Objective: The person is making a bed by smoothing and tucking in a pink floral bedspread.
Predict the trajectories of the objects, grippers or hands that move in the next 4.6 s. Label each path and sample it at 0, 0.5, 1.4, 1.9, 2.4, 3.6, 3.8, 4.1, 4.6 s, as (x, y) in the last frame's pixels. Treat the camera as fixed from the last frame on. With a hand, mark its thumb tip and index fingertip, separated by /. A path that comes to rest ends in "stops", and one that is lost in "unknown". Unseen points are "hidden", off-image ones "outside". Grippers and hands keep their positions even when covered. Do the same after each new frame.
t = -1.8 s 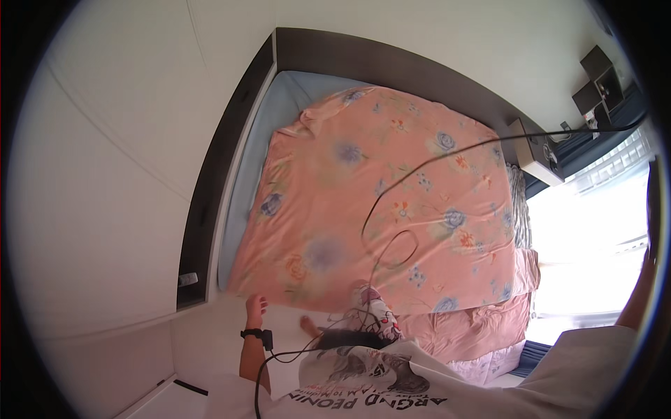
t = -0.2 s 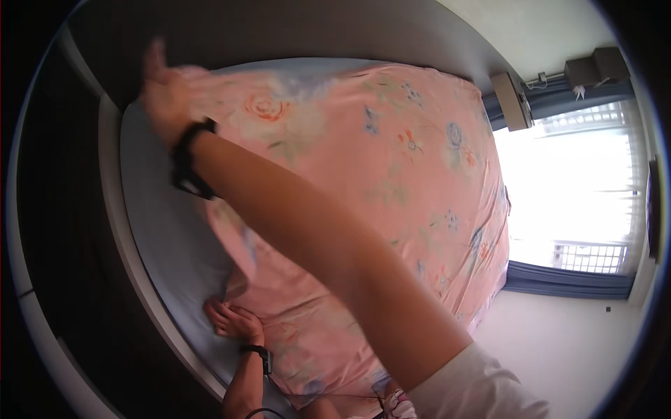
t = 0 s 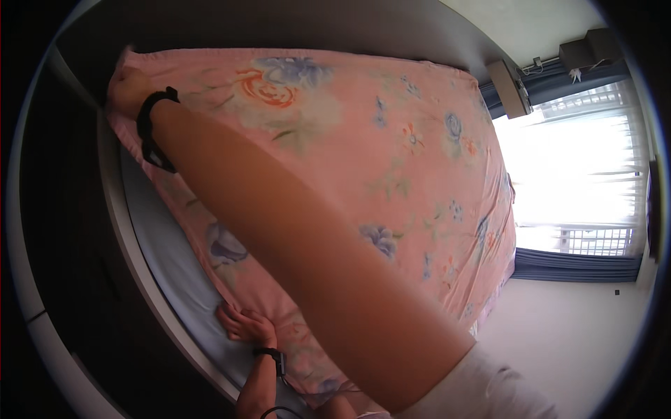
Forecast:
pink floral bedspread: (372, 199) (354, 190) (312, 198) (297, 206) (333, 177) (327, 194) (322, 205) (346, 227) (359, 245)
left hand: (240, 311)/(223, 305) (242, 308)/(224, 301) (246, 311)/(230, 304) (245, 315)/(227, 307) (245, 316)/(227, 308) (245, 308)/(241, 311) (239, 306)/(235, 309) (257, 330)/(253, 334) (320, 387)/(314, 387)
right hand: (118, 80)/(118, 79) (179, 160)/(177, 131) (219, 69)/(218, 60) (181, 111)/(177, 83) (133, 119)/(137, 114) (262, 298)/(280, 302) (258, 302)/(262, 297) (273, 312)/(282, 308) (281, 339)/(281, 331)

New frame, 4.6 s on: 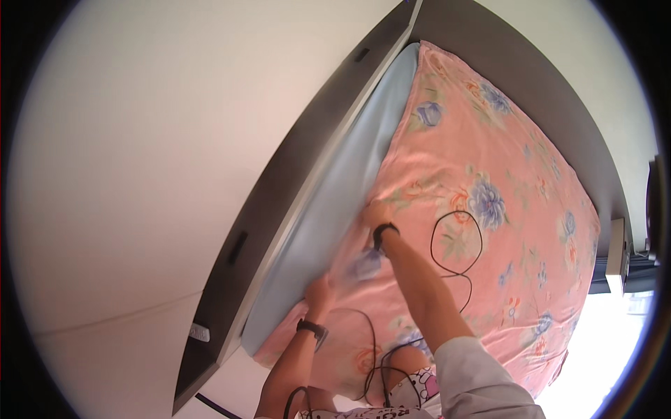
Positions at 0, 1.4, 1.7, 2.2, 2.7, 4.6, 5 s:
pink floral bedspread: (467, 225) (465, 202) (470, 202) (454, 230) (501, 298) (440, 309) (456, 291)
left hand: (336, 279)/(328, 278) (294, 268)/(288, 278) (291, 266)/(285, 278) (284, 271)/(279, 279) (290, 278)/(292, 285) (241, 327)/(241, 319) (238, 346)/(231, 334)
right hand: (365, 213)/(369, 212) (377, 118)/(378, 117) (374, 139)/(373, 137) (358, 212)/(361, 193) (391, 385)/(397, 380) outside outside

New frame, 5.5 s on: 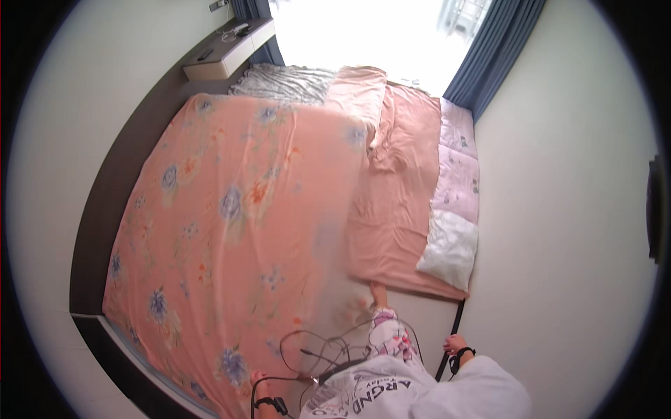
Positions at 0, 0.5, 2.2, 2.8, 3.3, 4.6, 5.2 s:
pink floral bedspread: (231, 236) (231, 236) (231, 236) (172, 299) (136, 291) (184, 272) (173, 277)
left hand: (260, 369)/(261, 368) (267, 352)/(272, 347) (146, 378)/(139, 381) (132, 358)/(124, 359) stops
right hand: (442, 338)/(443, 340) (402, 225)/(400, 226) (132, 294)/(132, 293) (107, 307)/(105, 303) (86, 315)/(88, 312) (107, 264)/(106, 259) (131, 341)/(133, 338)

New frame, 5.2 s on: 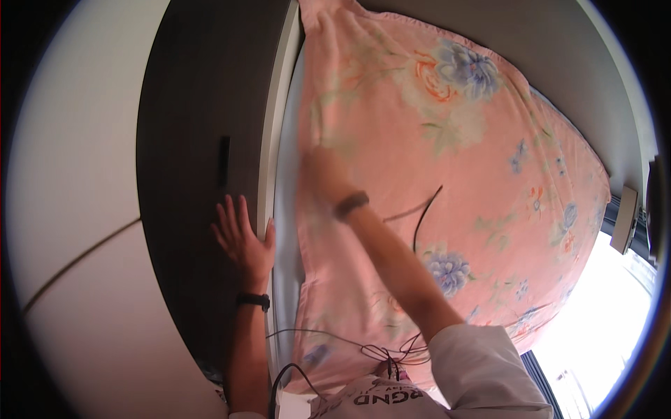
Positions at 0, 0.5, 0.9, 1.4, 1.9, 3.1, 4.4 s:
pink floral bedspread: (451, 209) (447, 233) (422, 254) (426, 280) (414, 340) (419, 334) (477, 217)
left hand: (267, 224)/(239, 198) (271, 220)/(244, 196) (262, 209)/(244, 187) (294, 353)/(282, 351) (295, 384)/(292, 383) (283, 385)/(283, 382) (321, 403)/(322, 404)
right hand: (304, 161)/(312, 164) (290, 147)/(286, 141) (316, 319)/(319, 300) (302, 302)/(302, 289) (274, 282)/(277, 273) (287, 340)/(292, 337) outside

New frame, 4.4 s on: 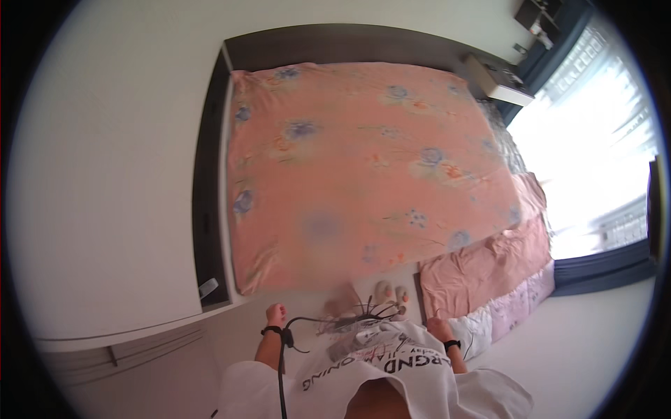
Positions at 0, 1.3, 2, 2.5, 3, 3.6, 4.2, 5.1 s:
pink floral bedspread: (362, 162) (362, 162) (362, 162) (362, 162) (362, 162) (362, 162) (362, 162) (440, 131)
left hand: (279, 301)/(281, 304) (416, 282)/(415, 283) (504, 240)/(503, 243) (522, 223)/(521, 226) (535, 211)/(535, 213) (526, 168)/(526, 171) (503, 158)/(501, 162) (492, 138)/(492, 141)
right hand: (427, 323)/(426, 327) (465, 358)/(463, 357) (547, 296)/(542, 299) (549, 291)/(546, 293) (570, 210)/(568, 210) (556, 170)/(554, 169) (508, 110)/(505, 109) (451, 81)/(451, 81)

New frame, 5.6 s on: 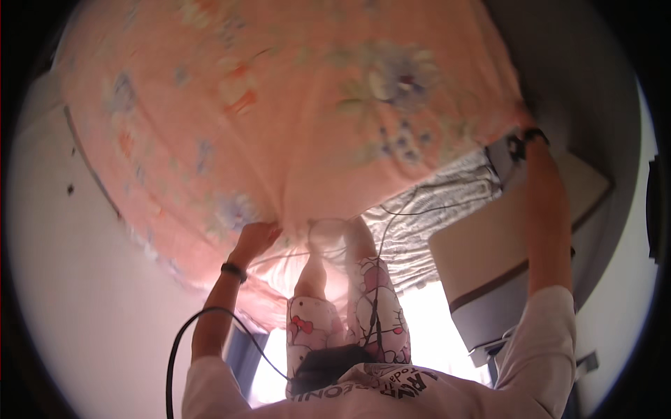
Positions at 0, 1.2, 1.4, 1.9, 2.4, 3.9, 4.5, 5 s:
pink floral bedspread: (273, 100) (212, 155) (211, 168) (202, 197) (165, 208) (121, 97) (112, 69) (115, 46)
left hand: (278, 230)/(272, 230) (207, 275)/(211, 276) (200, 280)/(200, 282) (195, 276)/(198, 278) (204, 283)/(207, 280) (177, 301)/(181, 299) (114, 234)/(117, 232) (75, 175)/(78, 174)
right hand: (504, 103)/(507, 100) (324, 246)/(346, 232) (294, 239)/(310, 222) (285, 229)/(298, 209) (230, 272)/(220, 259) (168, 213)/(173, 208) (118, 156)/(121, 146) (107, 174)/(112, 174)

